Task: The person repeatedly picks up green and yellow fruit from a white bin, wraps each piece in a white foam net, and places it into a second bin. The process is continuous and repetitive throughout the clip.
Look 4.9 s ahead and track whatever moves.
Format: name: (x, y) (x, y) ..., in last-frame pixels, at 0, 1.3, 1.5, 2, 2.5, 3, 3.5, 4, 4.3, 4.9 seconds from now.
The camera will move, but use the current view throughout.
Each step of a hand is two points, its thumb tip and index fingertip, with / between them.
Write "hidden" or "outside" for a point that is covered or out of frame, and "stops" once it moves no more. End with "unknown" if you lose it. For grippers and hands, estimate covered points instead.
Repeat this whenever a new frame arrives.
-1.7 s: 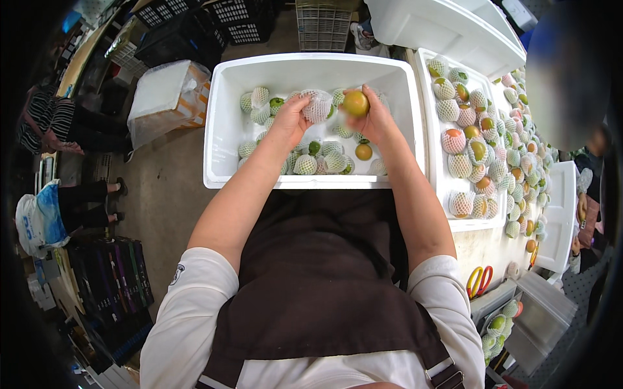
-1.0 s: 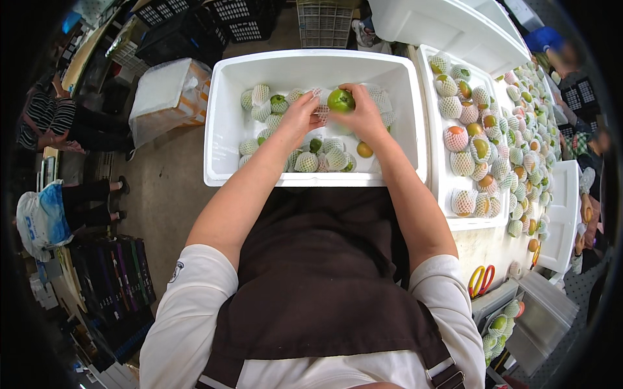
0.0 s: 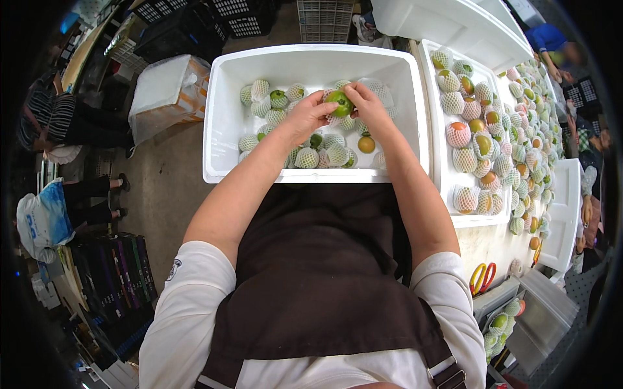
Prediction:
green fruit: (338, 104) (331, 103) (325, 100) (327, 107) (475, 89) (471, 116) stops
white foam net: (334, 111) (332, 99) (326, 97) (329, 107) (474, 90) (472, 119) stops
yellow fruit with red blush: hidden hidden hidden hidden hidden hidden (249, 145) (249, 145) (249, 150) (263, 144)
white foam net: hidden hidden hidden hidden hidden hidden (249, 145) (249, 145) (249, 150) (263, 144)
left hand: (336, 103)/(340, 96) (334, 109)/(332, 92) (330, 107)/(324, 90) (324, 98)/(321, 101) (316, 91)/(319, 98) (302, 89)/(305, 93) (266, 107)/(262, 110) (258, 153)/(250, 142) (256, 152)/(252, 149) (269, 136)/(264, 145)
right hand: (344, 90)/(342, 93) (347, 97)/(344, 96) (343, 100)/(343, 99) (325, 117)/(329, 88) (470, 85)/(480, 80) (378, 86)/(380, 83) (341, 103)/(342, 104) (337, 106)/(337, 107) stops

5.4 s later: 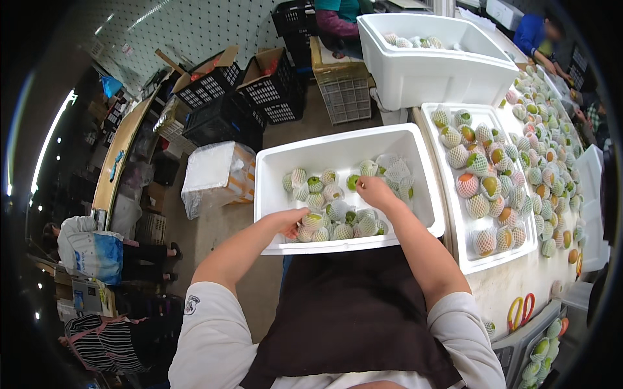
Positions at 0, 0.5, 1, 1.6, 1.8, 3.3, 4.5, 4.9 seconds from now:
yellow-green fruit: (314, 225) (336, 209) (361, 192) (363, 183) (368, 177) (372, 173) (358, 180) (346, 181)
white foam net: (314, 225) (336, 209) (361, 192) (357, 186) (355, 186) (344, 184) (358, 189) (348, 183)
left hand: (309, 214)/(307, 228) (318, 242)/(311, 227) (355, 178)/(364, 189) (347, 177)/(352, 180) (345, 173)/(354, 176) (343, 175)/(348, 172) (349, 179)/(358, 168) (352, 184)/(345, 172)
right hand: (359, 187)/(361, 187) (360, 188)/(361, 189) (358, 188)/(359, 175) (362, 180)/(361, 176) (375, 165)/(364, 168) (378, 158)/(368, 168) (367, 171)/(357, 175) (360, 172)/(360, 173)

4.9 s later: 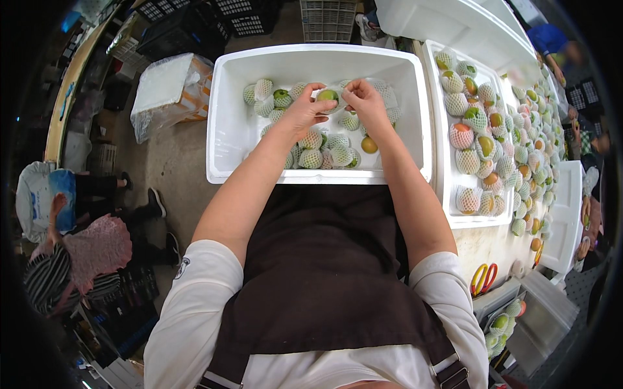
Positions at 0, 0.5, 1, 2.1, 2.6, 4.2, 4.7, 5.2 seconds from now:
yellow-green fruit: (327, 98) (344, 99) (379, 103) (332, 115) (396, 126) hidden hidden hidden
white foam net: (329, 101) (344, 99) (379, 103) (332, 115) (396, 126) hidden hidden hidden
left hand: (333, 103)/(325, 88) (338, 90)/(339, 111) (326, 107)/(321, 113) (335, 138)/(334, 104) (310, 123)/(310, 111) (256, 86)/(254, 86) (275, 93)/(263, 86) (262, 165)/(257, 156)
right hand: (346, 92)/(345, 93) (337, 107)/(343, 86) (389, 86)/(375, 98) (327, 118)/(335, 105) (415, 116)/(386, 117) (359, 93)/(358, 91) (352, 103)/(352, 102) (352, 105)/(352, 105)

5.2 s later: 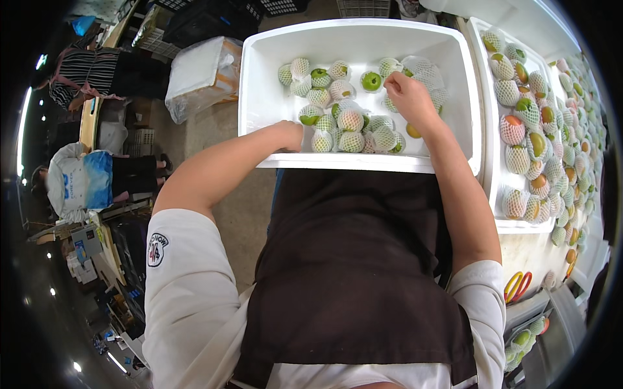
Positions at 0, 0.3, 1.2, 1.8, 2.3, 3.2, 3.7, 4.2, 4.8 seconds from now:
orange-green fruit: (301, 135) (307, 132) (382, 80) (387, 78) (404, 70) (364, 69) (359, 69) (387, 75) (387, 81)
white foam net: (301, 135) (307, 132) (382, 80) (385, 79) (376, 87) (399, 84) (397, 81) (379, 79) (379, 82)
left hand: (297, 149)/(292, 139) (311, 129)/(309, 126) (383, 79)/(377, 67) (365, 71)/(370, 72) (366, 75)/(370, 78) (357, 53)/(376, 61) (348, 56)/(373, 71) (356, 66)/(362, 66) (371, 71)/(371, 75)
right hand: (391, 85)/(391, 85) (387, 85)/(387, 85) (384, 71)/(387, 81) (380, 81)/(385, 68) (414, 57)/(390, 58) (411, 60)/(398, 70) (409, 60)/(394, 66) (397, 68)/(386, 58) (386, 80)/(385, 60)

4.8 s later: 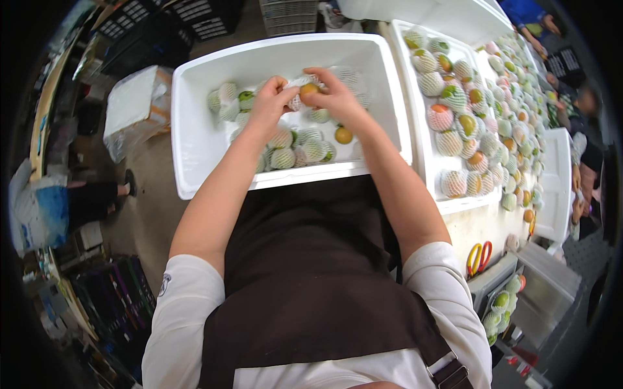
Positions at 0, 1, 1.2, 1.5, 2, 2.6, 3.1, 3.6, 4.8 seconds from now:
orange-green fruit: (310, 93) (432, 42) stops
white foam net: (302, 95) (431, 42) stops
yellow fruit with red blush: (280, 138) (280, 138) (285, 128) (291, 116) (302, 92) (323, 76) (317, 82) (320, 83) (299, 92)
white foam net: (280, 138) (280, 138) (284, 128) (289, 117) (299, 94) (300, 96) (283, 88) (279, 88) (295, 108)
left hand: (294, 87)/(294, 90) (267, 82)/(271, 86) (262, 81)/(265, 83) (263, 80)/(265, 83) (292, 83)/(292, 87) (287, 75)/(302, 81) (274, 75)/(281, 76) (283, 80)/(280, 78) (290, 76)/(304, 91)
right hand: (308, 92)/(306, 74) (348, 73)/(345, 63) (280, 147)/(275, 124) (282, 126)/(285, 113) (302, 92)/(305, 85) (336, 66)/(310, 72) (329, 71)/(309, 77) (328, 66)/(308, 77) (296, 97)/(296, 79)

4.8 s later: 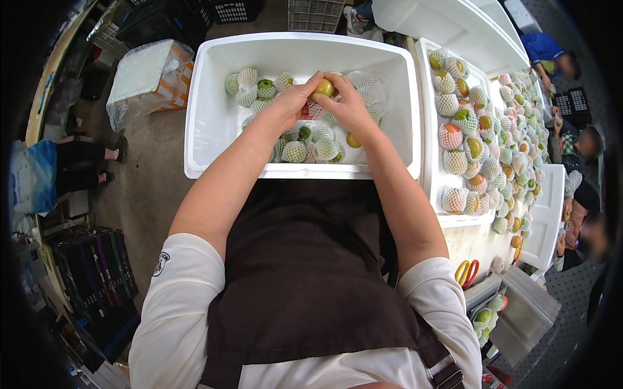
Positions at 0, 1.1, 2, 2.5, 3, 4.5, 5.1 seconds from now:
yellow fruit with red blush: (323, 89) (330, 86) (318, 82) (319, 82) (341, 77) (326, 84) (327, 81)
white foam net: (316, 105) (326, 87) (322, 82) (320, 82) (341, 77) (323, 85) (325, 84)
left hand: (318, 73)/(326, 89) (334, 88)/(331, 77) (333, 89)/(318, 74) (309, 68)/(318, 84) (318, 67)/(322, 74) (330, 99)/(322, 77) (329, 98)/(325, 71)
right hand: (320, 94)/(323, 76) (348, 78)/(333, 79) (346, 75)/(348, 82) (320, 93)/(330, 74) (346, 74)/(333, 79) (327, 86)/(330, 79) (349, 74)/(336, 81)

